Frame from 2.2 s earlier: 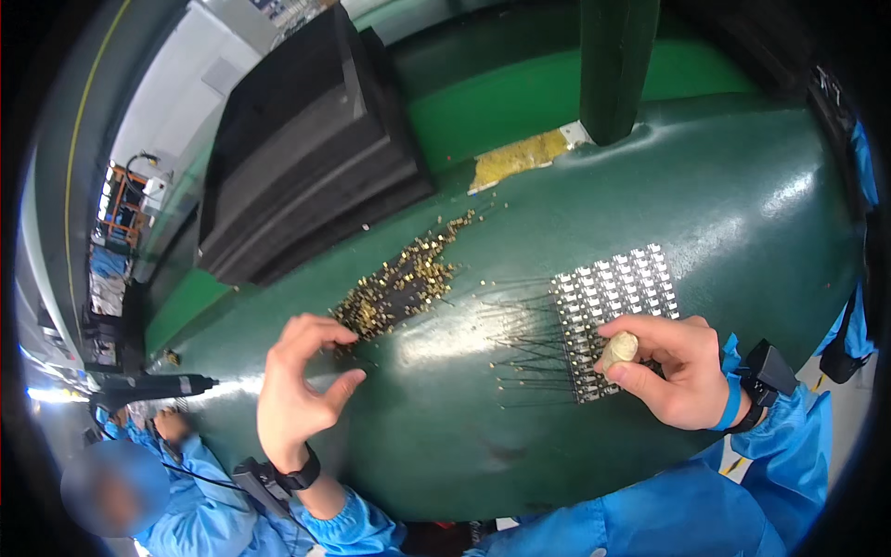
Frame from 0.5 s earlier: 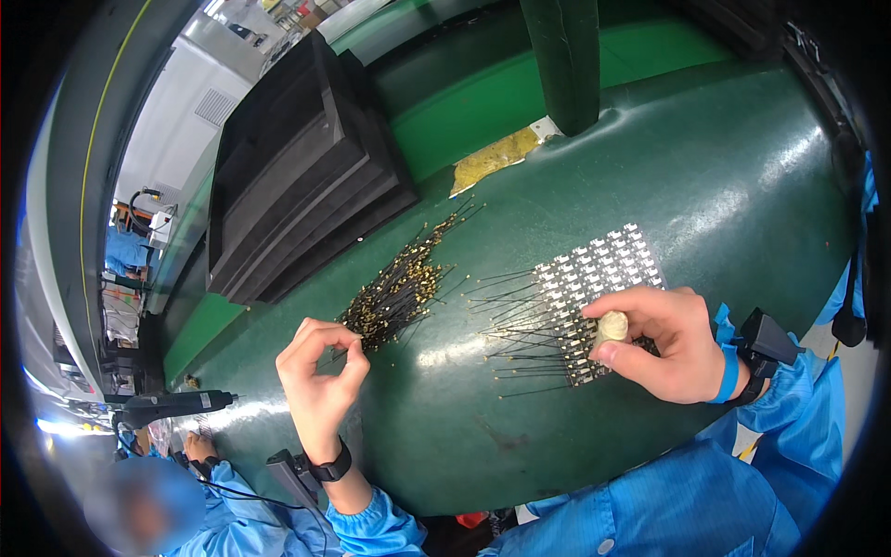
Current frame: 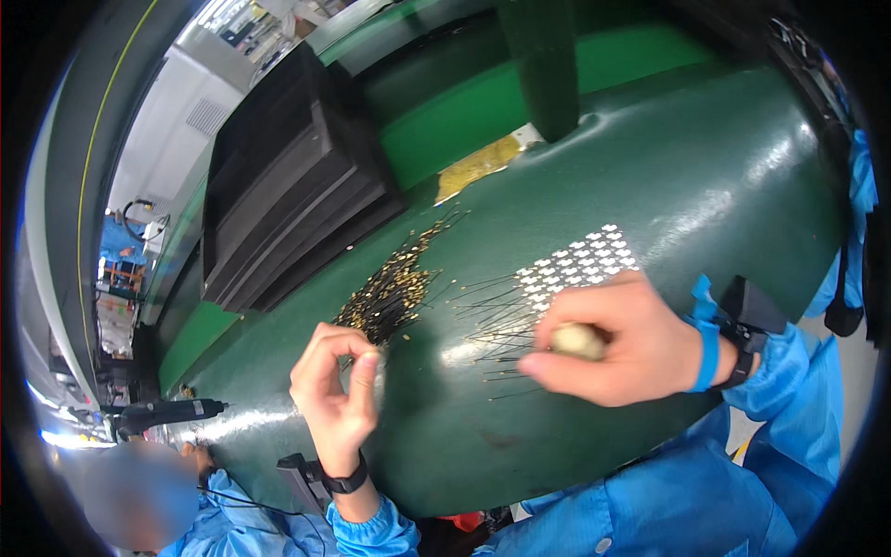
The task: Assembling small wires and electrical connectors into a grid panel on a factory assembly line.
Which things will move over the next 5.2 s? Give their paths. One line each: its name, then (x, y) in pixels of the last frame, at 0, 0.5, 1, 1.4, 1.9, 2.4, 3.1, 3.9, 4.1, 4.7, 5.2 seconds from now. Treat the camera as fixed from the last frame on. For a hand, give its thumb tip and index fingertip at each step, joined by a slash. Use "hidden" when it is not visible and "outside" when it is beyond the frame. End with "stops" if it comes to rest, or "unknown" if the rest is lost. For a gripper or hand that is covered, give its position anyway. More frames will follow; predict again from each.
tape-wrapped pressing tool: (576, 340) (510, 355) (594, 359) (630, 375) (627, 359) (623, 344) (600, 359) (596, 365) (596, 377) (598, 368) (597, 326)
thin black wire with gold ends: (376, 350) (457, 362) (529, 361) (577, 380) (580, 395) (558, 388) stops
left hand: (373, 350)/(365, 352) (440, 365)/(433, 361) (497, 373)/(490, 338) (559, 398)/(558, 383) (558, 408)/(565, 395) (547, 400)/(554, 391) (546, 398)/(554, 384) (543, 401)/(551, 387) (542, 403)/(551, 388) (543, 398)/(550, 391) (546, 393)/(556, 387)
right hand: (538, 366)/(545, 351) (489, 364)/(498, 353) (563, 380)/(567, 367) (599, 386)/(604, 373) (603, 394)/(599, 382) (601, 377)/(592, 332) (587, 385)/(574, 336) (583, 391)/(570, 343) (582, 398)/(572, 355) (581, 383)/(571, 354) (579, 350)/(574, 319)

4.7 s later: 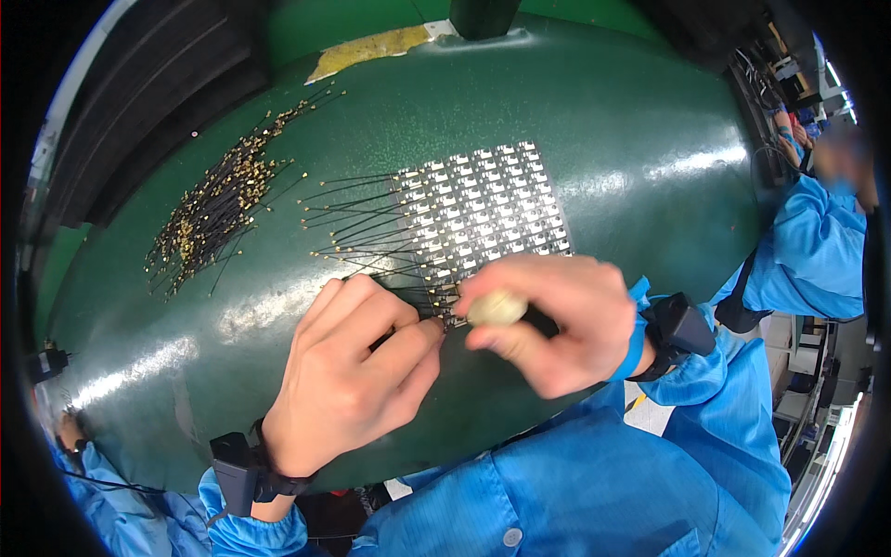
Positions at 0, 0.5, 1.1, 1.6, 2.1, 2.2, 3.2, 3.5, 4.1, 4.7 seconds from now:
tape-wrapped pressing tool: (496, 309) (495, 256) (500, 290) (499, 297) (497, 298) (496, 298) (493, 260) (496, 271) (496, 262) (526, 152)
circuit board grid panel: (482, 227) (482, 227) (482, 227) (482, 227) (482, 227) (482, 227) (482, 227) (482, 227) (482, 227) (488, 246)
thin black wire with gold ends: (441, 324) (442, 324) (443, 321) (447, 324) (448, 323) (446, 323) (420, 333) (412, 336) stops
left hand: (415, 345)/(427, 335) (420, 339)/(436, 330) (419, 343)/(432, 326) (421, 345)/(435, 327) (420, 345)/(432, 326) (413, 340)/(431, 326) (405, 368)/(417, 361) (331, 324)/(335, 320) (204, 229)/(200, 215) (185, 225)/(180, 215)
right hand: (470, 328)/(461, 286) (468, 284)/(464, 242) (477, 319)/(475, 262) (471, 328)/(467, 273) unknown

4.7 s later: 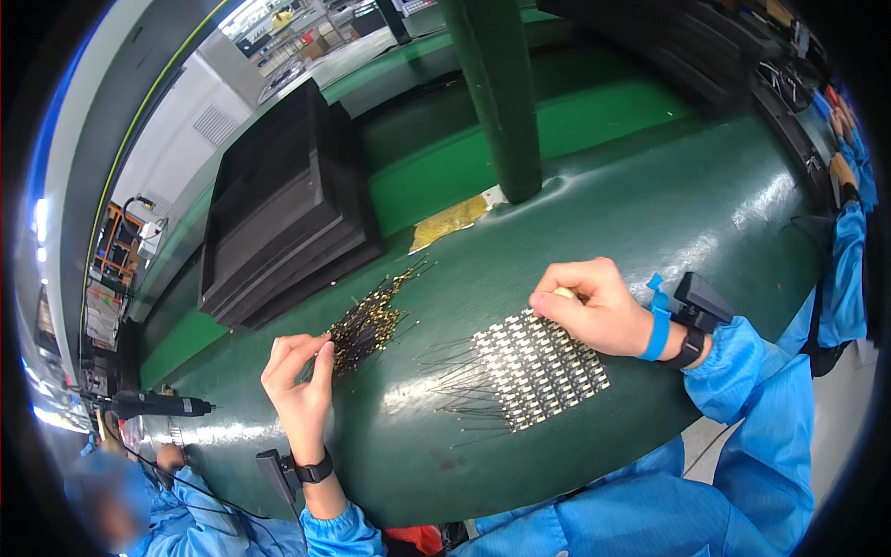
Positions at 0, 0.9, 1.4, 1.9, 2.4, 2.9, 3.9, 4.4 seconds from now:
tape-wrapped pressing tool: (562, 295) (557, 350) (526, 318) (686, 55) (574, 352) (617, 371) hidden hidden
left hand: (327, 347)/(323, 340) (444, 386)/(445, 378) (348, 344)/(345, 330) (372, 359)/(379, 349) (501, 390)/(501, 350) (392, 340)/(392, 329) (535, 490)/(536, 486) (502, 362)/(523, 350)
right hand: (533, 306)/(537, 314) (517, 368)/(513, 354) (502, 330)/(500, 327) (656, 81)/(653, 75) (537, 362)/(530, 350) (614, 382)/(609, 369) (749, 206)/(745, 201) (753, 224)/(751, 215)

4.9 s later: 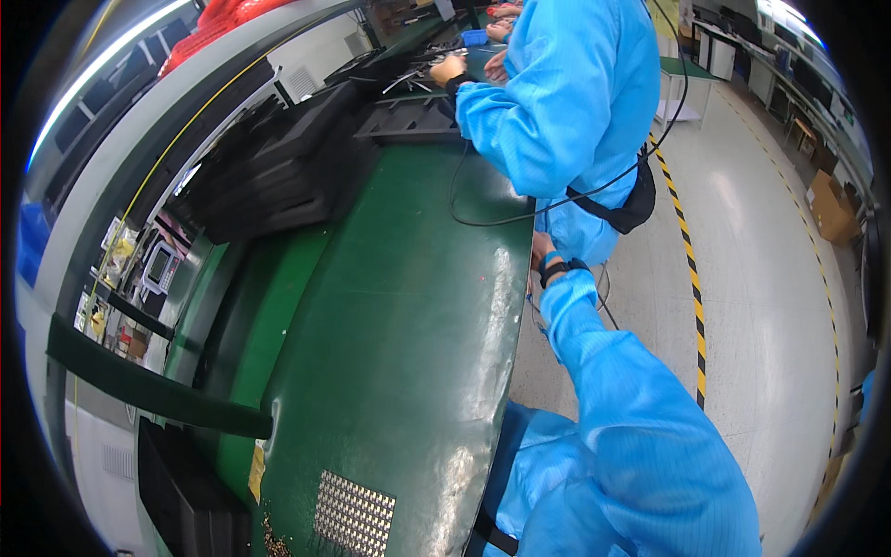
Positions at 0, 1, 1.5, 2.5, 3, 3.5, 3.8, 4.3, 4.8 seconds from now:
yellow grounding cable: hidden hidden (553, 407) (553, 407) (544, 448) outside outside outside hidden
left hand: (386, 462)/(385, 440) outside/(384, 548) (344, 544)/(341, 534) (330, 552)/(329, 543) outside/(293, 556) outside outside outside outside
right hand: (518, 232)/(519, 241) (512, 390)/(504, 390) (425, 400)/(423, 399) (431, 411)/(430, 411) (431, 400)/(450, 404) (440, 452)/(457, 445) (460, 550)/(465, 529) outside outside

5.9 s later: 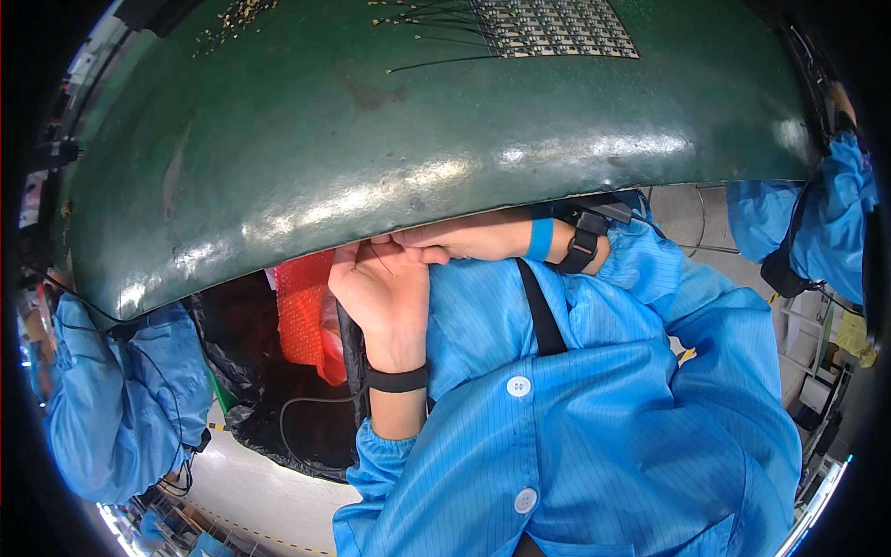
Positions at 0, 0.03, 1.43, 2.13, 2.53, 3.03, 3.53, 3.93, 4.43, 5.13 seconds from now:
tape-wrapped pressing tool: hidden hidden hidden (693, 15) outside outside outside outside outside outside
left hand: (347, 234)/(362, 204) (347, 233)/(362, 204) (332, 255)/(358, 228) (240, 438)/(259, 432) (197, 126)/(193, 111) outside (467, 14)/outside (481, 29)/outside (463, 8)/outside outside
right hand: (396, 245)/(421, 263) (396, 245)/(421, 264) (691, 327)/(662, 317) (690, 7)/outside outside outside (523, 10)/outside (525, 4)/outside outside outside

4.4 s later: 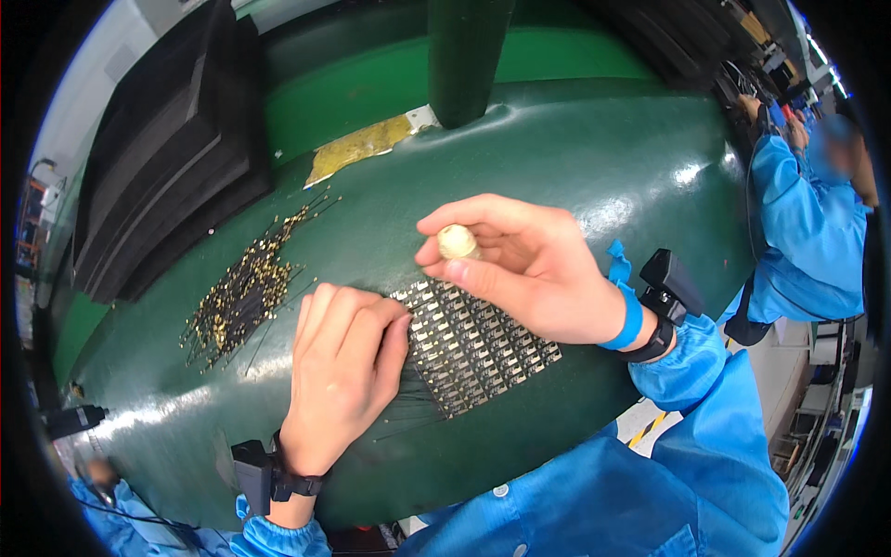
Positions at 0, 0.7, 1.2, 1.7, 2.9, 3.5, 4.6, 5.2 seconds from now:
tape-wrapped pressing tool: (457, 244) (438, 247) (437, 248) hidden (446, 243) (442, 250) (432, 303) (447, 253)
thin black wire with gold ends: (406, 309) (407, 287) hidden hidden (387, 286) (380, 289) stops
thin black wire with gold ends: hidden hidden hidden hidden hidden (265, 274) (400, 335) (412, 303)
left hand: (398, 324)/(402, 315) (393, 305)/(395, 297) unknown

